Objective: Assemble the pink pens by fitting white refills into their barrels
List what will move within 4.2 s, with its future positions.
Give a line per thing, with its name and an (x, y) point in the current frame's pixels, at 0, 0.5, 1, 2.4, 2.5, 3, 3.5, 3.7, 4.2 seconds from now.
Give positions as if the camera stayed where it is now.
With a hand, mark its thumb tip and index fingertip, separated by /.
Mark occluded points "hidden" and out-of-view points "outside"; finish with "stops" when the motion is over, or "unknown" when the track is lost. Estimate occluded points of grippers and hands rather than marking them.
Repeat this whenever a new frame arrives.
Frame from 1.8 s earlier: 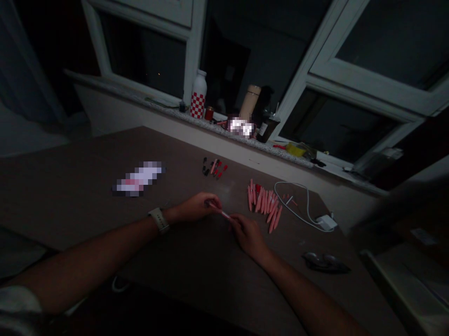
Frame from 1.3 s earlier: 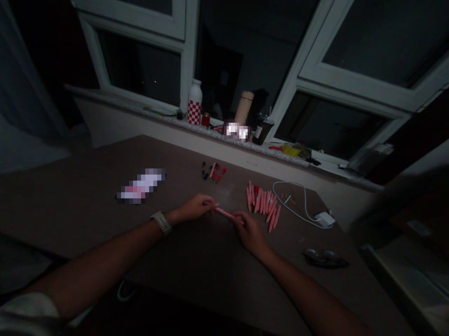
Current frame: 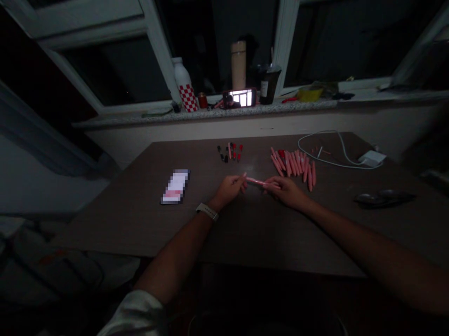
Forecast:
pink pen: (256, 182) (259, 180) (259, 180) (258, 178) (256, 177) (254, 176) (254, 173) (245, 165) (231, 151)
left hand: (246, 174)/(247, 187) (247, 175)/(246, 184) (246, 174)/(245, 185) (245, 173)/(243, 182) (247, 174)/(246, 181) (260, 184)/(259, 188) (259, 179)/(257, 181) (250, 169)/(247, 174) (233, 154)/(231, 159)

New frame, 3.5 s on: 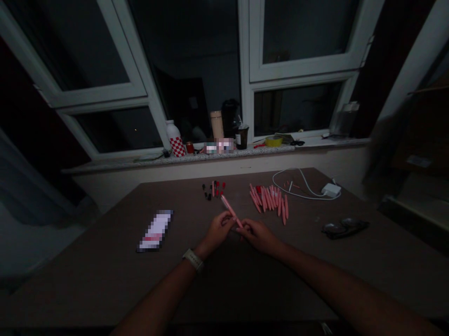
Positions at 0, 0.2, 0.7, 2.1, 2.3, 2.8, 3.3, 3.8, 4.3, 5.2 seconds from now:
pink pen: (232, 212) (225, 204) (214, 190) (220, 192) stops
pink pen barrel: (253, 197) (253, 197) (253, 197) hidden (253, 197) (237, 193) (222, 211) (224, 211) (227, 213) (229, 215)
pink pen tip section: (258, 207) (258, 207) (258, 207) hidden (256, 209) (242, 209) (238, 223) (238, 224) (241, 223) (244, 222)
left hand: (237, 218)/(237, 219) (229, 208)/(228, 212) (217, 193)/(215, 198) unknown
right hand: (237, 230)/(238, 232) (239, 230)/(238, 231) (240, 230)/(240, 233) (243, 231)/(240, 233) (242, 230)/(240, 233) (242, 225)/(243, 229) (242, 226)/(243, 235) (243, 228)/(245, 240) (245, 225)/(245, 239) (247, 224)/(246, 234)

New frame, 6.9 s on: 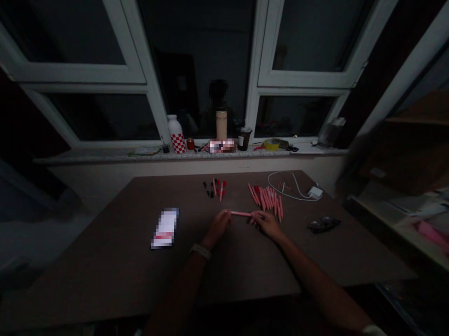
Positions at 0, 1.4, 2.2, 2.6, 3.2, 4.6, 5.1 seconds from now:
pink pen barrel: (236, 213) (237, 218) (238, 218) (237, 219) (238, 216) (234, 214) (227, 213)
left hand: (230, 211)/(232, 219) (232, 214)/(231, 220) (235, 218)/(235, 216) (230, 212)/(231, 227) (233, 215)/(233, 218) (230, 212)/(231, 218) (224, 208)/(223, 211)
right hand: (252, 214)/(250, 219) (255, 214)/(252, 220) (258, 211)/(254, 220) (255, 216)/(252, 217) (257, 214)/(254, 215) (259, 211)/(257, 212) (261, 213)/(257, 214)

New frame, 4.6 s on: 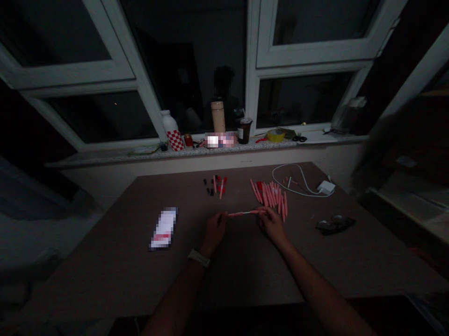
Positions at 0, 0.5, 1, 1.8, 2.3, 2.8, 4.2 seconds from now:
pink pen barrel: (232, 215) (224, 214) (221, 211) stops
left hand: (227, 212)/(229, 219) (221, 208)/(221, 211) (220, 208)/(219, 210) (225, 212)/(223, 212) (218, 208)/(218, 209) (215, 208)/(212, 208) (217, 213)/(213, 211)

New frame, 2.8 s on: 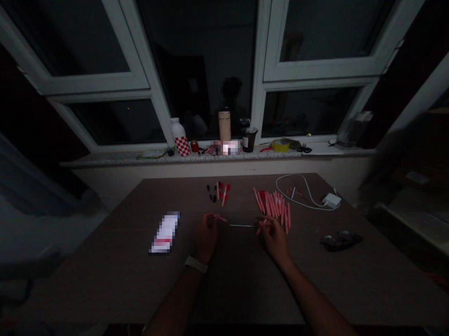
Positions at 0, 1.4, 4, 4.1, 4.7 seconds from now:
left hand: (217, 215)/(214, 215) (219, 220)/(215, 218) (236, 225)/(236, 224) stops
right hand: (262, 223)/(262, 218) (257, 226)/(260, 225) (261, 225)/(262, 227) (259, 225)/(260, 227) (257, 227)/(259, 234)

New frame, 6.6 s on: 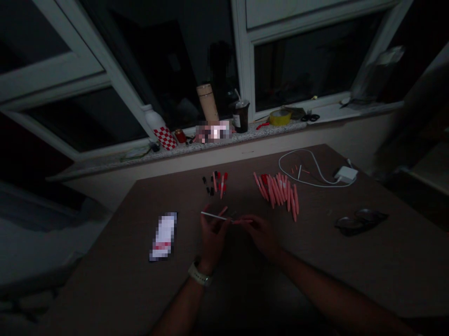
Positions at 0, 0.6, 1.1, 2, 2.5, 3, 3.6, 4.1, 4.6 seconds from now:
pink pen tip section: (242, 221) (239, 222) (239, 222) (237, 224) (236, 228) (243, 232) hidden hidden hidden
white pen refill: (215, 217) (212, 216) (213, 215) (215, 216) (227, 221) (236, 223) (249, 207) stops
left hand: (229, 219)/(210, 206) (225, 218)/(204, 205) (227, 218)/(199, 205) (227, 220)/(205, 204) (224, 217)/(225, 210) (231, 223)/(232, 211) (234, 217)/(231, 211) (236, 217)/(237, 215) (236, 222)/(245, 216)
right hand: (241, 220)/(238, 220) (239, 222)/(238, 221) (238, 222)/(238, 223) (238, 224)/(237, 224) (236, 228)/(236, 228) (237, 228)/(230, 230) (247, 216)/(249, 213) (250, 212)/(250, 212) (249, 211)/(246, 205)

